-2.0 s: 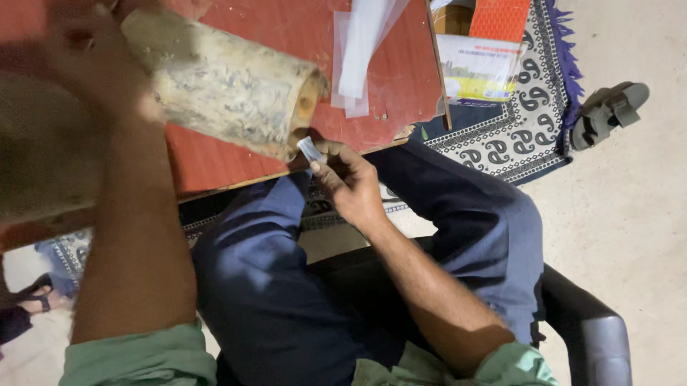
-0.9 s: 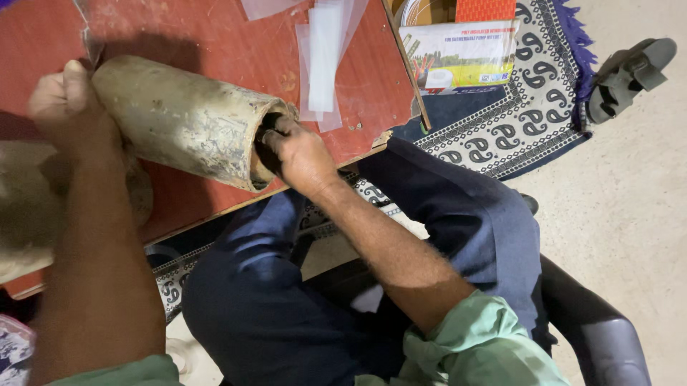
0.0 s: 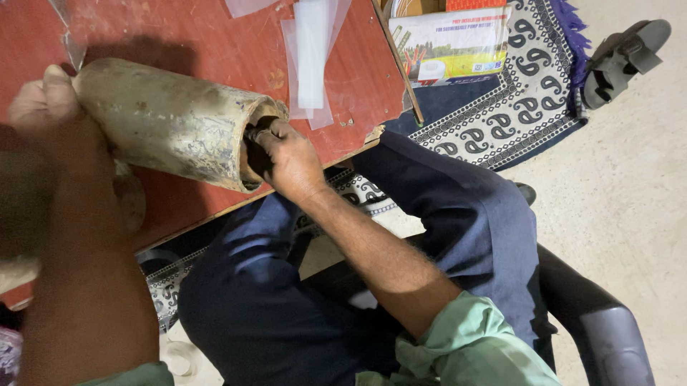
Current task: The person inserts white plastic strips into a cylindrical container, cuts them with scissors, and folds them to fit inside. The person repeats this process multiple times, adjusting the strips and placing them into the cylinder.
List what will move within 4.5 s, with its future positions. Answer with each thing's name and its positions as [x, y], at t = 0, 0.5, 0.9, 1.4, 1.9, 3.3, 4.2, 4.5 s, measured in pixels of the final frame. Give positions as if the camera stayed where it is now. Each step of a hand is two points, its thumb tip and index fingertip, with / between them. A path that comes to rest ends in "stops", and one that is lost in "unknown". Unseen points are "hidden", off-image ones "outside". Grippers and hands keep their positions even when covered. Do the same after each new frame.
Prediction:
left hand: [57, 86]/[80, 97] [59, 80]/[79, 90] [56, 72]/[74, 88] [59, 79]/[75, 80] [64, 78]/[79, 89] [64, 69]/[79, 86] [65, 74]/[78, 91] [61, 68]/[79, 76]
right hand: [264, 164]/[258, 137] [262, 155]/[252, 140] [260, 142]/[249, 119] [267, 155]/[266, 142] [267, 153]/[267, 144] [255, 150]/[255, 138] [253, 151]/[250, 132] [265, 149]/[266, 128]

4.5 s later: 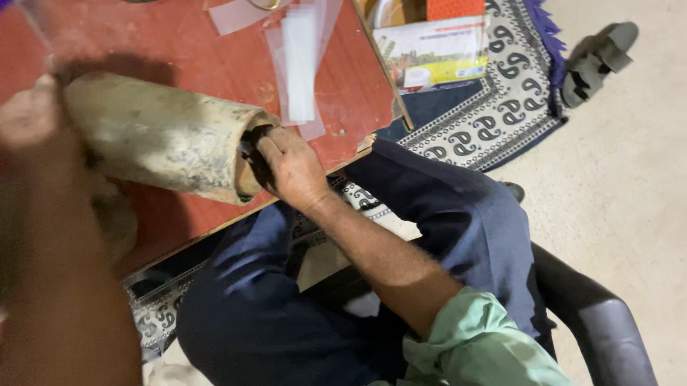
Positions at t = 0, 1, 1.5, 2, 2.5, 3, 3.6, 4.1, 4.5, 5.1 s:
short weathered metal cylinder (motor stator): [169, 137] [162, 137] [159, 147] [160, 149] [157, 146] [160, 145] [174, 162] [177, 150] [170, 142] [157, 141]
left hand: [45, 91]/[64, 98] [50, 118]/[76, 118] [56, 119]/[82, 117] [57, 117]/[83, 115] [59, 111]/[83, 106] [58, 106]/[83, 100] [116, 204]/[148, 191] [154, 255]/[104, 231] [186, 225]/[142, 176] [190, 219]/[142, 173]
right hand: [258, 163]/[258, 142] [255, 150]/[254, 139] [256, 154]/[245, 138] [256, 164]/[245, 138] [258, 160]/[242, 133] [257, 162]/[243, 130] [239, 147]/[242, 139] [195, 151]/[193, 93] [244, 203]/[195, 153] [239, 201]/[200, 143]

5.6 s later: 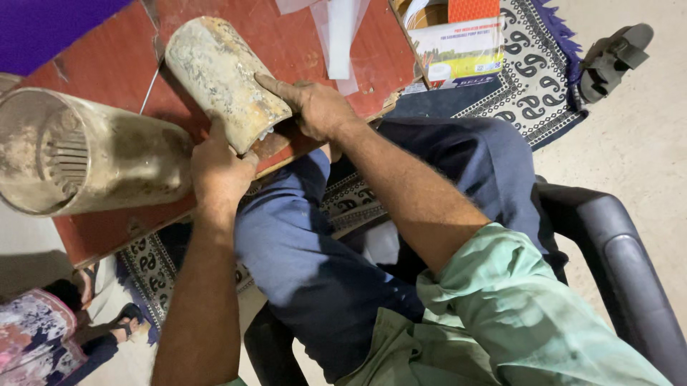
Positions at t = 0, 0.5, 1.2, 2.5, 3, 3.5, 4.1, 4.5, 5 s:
right hand: [297, 122]/[260, 77] [303, 160]/[294, 132] [286, 168]/[264, 136] [285, 170]/[274, 131] [287, 171]/[275, 128] [283, 175]/[269, 135] [277, 176]/[264, 138] [274, 173]/[264, 138] [284, 175]/[269, 133]

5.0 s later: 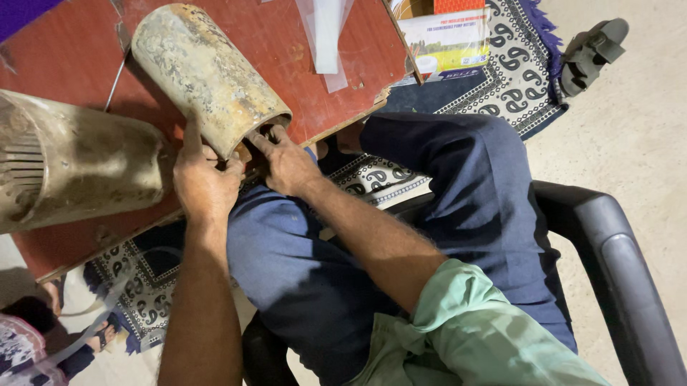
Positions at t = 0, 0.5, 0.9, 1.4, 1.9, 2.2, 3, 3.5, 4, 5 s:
short weathered metal cylinder (motor stator): [210, 79] [210, 79] [210, 81] [207, 76] [225, 91] [233, 104] [226, 106] [219, 123] [219, 137] [217, 146]
left hand: [236, 160]/[190, 109] [236, 157]/[189, 110] [230, 157]/[183, 110] [218, 153]/[182, 113] [204, 153]/[180, 114] [179, 133]/[184, 124] [150, 97]/[165, 101] [130, 97]/[149, 99] [130, 131]/[151, 124] [131, 135]/[164, 128]
right hand: [269, 175]/[252, 130] [264, 177]/[254, 131] [275, 167]/[275, 158] [269, 91]/[268, 77] unknown

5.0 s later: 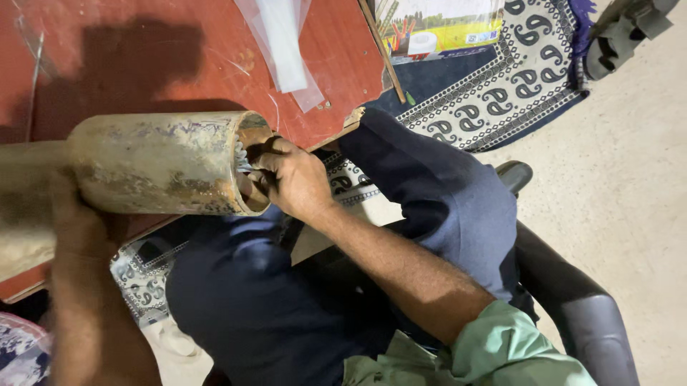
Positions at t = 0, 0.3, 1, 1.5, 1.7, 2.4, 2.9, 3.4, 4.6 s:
left hand: [56, 170]/[103, 147] [69, 164]/[108, 153] [74, 167]/[115, 155] [79, 173]/[115, 156] [78, 176]/[122, 156] [71, 171]/[114, 153] [78, 170]/[115, 155] [74, 169]/[113, 154] [77, 190]/[113, 162]
right hand: [257, 181]/[255, 163] [259, 176]/[258, 158] [275, 177]/[259, 127] [273, 177]/[257, 128] [270, 177]/[252, 132] [267, 178]/[248, 125] [268, 176]/[248, 126] [269, 176]/[252, 135] [262, 179]/[253, 154]

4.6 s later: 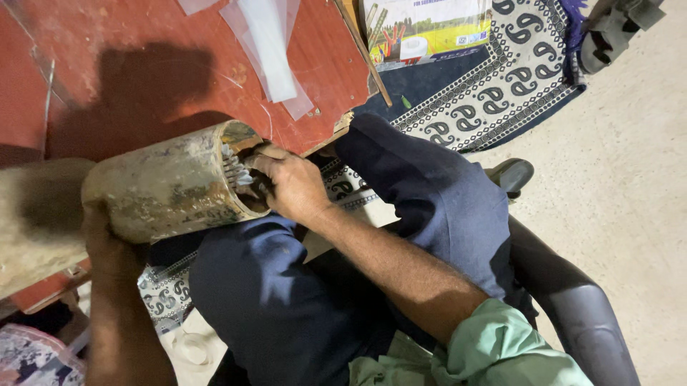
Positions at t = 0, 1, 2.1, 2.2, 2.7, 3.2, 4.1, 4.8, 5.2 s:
short weathered metal cylinder (motor stator): [177, 181] [192, 183] [288, 180] [295, 185] [292, 174] [279, 185] [274, 187] [271, 187] [282, 177]
left hand: [86, 202]/[120, 176] [131, 201]/[152, 201] [305, 290]/[279, 254] [311, 296]/[273, 265] [239, 255]/[220, 227] [247, 260]/[235, 229] [243, 226]/[134, 188] [237, 227]/[159, 185] [199, 244]/[147, 232]
right hand: [259, 186]/[249, 162] [278, 161]/[265, 167] [369, 79]/[343, 89] [374, 87]/[346, 97] [360, 87]/[334, 100] [362, 87]/[331, 100] [360, 87]/[332, 103] [357, 87]/[337, 109] [357, 87]/[336, 108]

